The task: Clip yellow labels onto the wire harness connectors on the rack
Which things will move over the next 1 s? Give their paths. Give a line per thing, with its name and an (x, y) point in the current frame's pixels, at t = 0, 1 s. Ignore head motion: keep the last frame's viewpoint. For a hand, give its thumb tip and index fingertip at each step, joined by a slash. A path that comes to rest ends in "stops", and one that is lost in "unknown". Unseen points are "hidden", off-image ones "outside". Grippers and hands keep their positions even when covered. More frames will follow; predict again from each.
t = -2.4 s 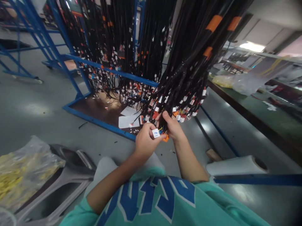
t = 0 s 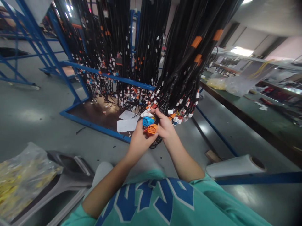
black wire harness bunch with orange and blue connectors: (150, 126) (144, 119)
left hand: (157, 133)/(149, 118) (149, 121)/(145, 116)
right hand: (153, 106)/(152, 113) (146, 130)/(146, 114)

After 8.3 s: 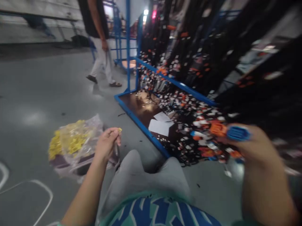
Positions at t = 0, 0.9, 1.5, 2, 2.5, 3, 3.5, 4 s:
black wire harness bunch with orange and blue connectors: hidden (279, 171) (260, 170) (248, 161) (240, 167) (272, 182) (285, 189) (283, 192)
small yellow clip: (120, 130) (276, 169) (253, 165) (250, 157) (260, 165) (271, 174) (284, 185) (281, 188)
left hand: (117, 130)/(117, 130) (288, 183)/(258, 167) (259, 173)/(241, 167) (255, 165)/(240, 160) (250, 171)/(234, 159) outside/(266, 172) outside/(282, 173) outside/(276, 177)

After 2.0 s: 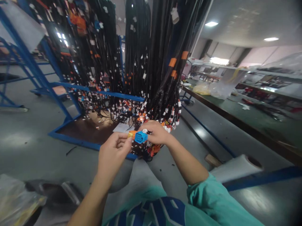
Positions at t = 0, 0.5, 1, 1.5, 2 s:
black wire harness bunch with orange and blue connectors: (138, 136) (137, 142) (146, 142) (149, 142) (148, 144)
small yellow clip: (130, 134) (134, 136) (137, 139) (141, 141) (141, 143)
left hand: (131, 138)/(129, 139) (134, 143)/(130, 140) (145, 142)/(140, 138) (146, 141)/(145, 134) (144, 142)/(144, 138)
right hand: (140, 134)/(137, 136) (144, 138)/(136, 139) (147, 138)/(143, 140) (148, 138)/(146, 142) (148, 140)/(146, 143)

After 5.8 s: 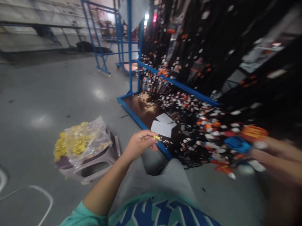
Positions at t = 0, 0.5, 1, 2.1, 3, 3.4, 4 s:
black wire harness bunch with orange and blue connectors: (245, 139) outside outside outside outside outside outside
small yellow clip: (255, 131) outside outside outside outside outside outside
small yellow clip: (157, 137) outside outside outside outside outside hidden
left hand: (159, 140)/(158, 138) outside/(293, 170) outside outside outside/(293, 189) outside/(289, 187) outside/(275, 177)
right hand: (248, 149)/(238, 142) outside/(286, 164) outside outside/(291, 181) outside/(298, 188) outside/(296, 187) outside/(269, 174)

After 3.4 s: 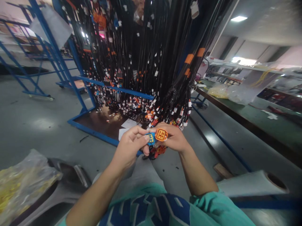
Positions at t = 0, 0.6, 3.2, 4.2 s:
black wire harness bunch with orange and blue connectors: (157, 136) (154, 132) (150, 96) (144, 149)
small yellow clip: (161, 135) (157, 128) hidden hidden
small yellow clip: (150, 138) hidden (148, 94) hidden
left hand: (154, 136)/(148, 136) (153, 134)/(147, 134) (61, 146)/(65, 148) (140, 140)/(150, 161)
right hand: (155, 144)/(149, 134) (154, 140)/(149, 134) (143, 104)/(152, 105) (150, 145)/(140, 140)

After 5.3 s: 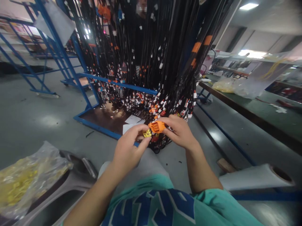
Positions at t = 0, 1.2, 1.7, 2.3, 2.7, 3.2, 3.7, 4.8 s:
black wire harness bunch with orange and blue connectors: (157, 127) (159, 130) (159, 130) (169, 130) (172, 132) (174, 128) (176, 125) (183, 125)
small yellow clip: (147, 134) (153, 130) (155, 131) (167, 128) (171, 130) (172, 131) (176, 129) (184, 128)
left hand: (149, 138)/(149, 130) (161, 133)/(153, 130) (162, 133)/(155, 130) (177, 130)/(169, 122) (181, 133)/(172, 131) (181, 133)/(169, 127) (182, 130)/(173, 125) (188, 128)/(179, 127)
right hand: (161, 128)/(154, 123) (160, 131)/(153, 127) (159, 130)/(152, 127) (169, 129)/(161, 122) (174, 130)/(164, 124) (177, 137)/(167, 125) (179, 131)/(171, 120) (185, 133)/(186, 125)

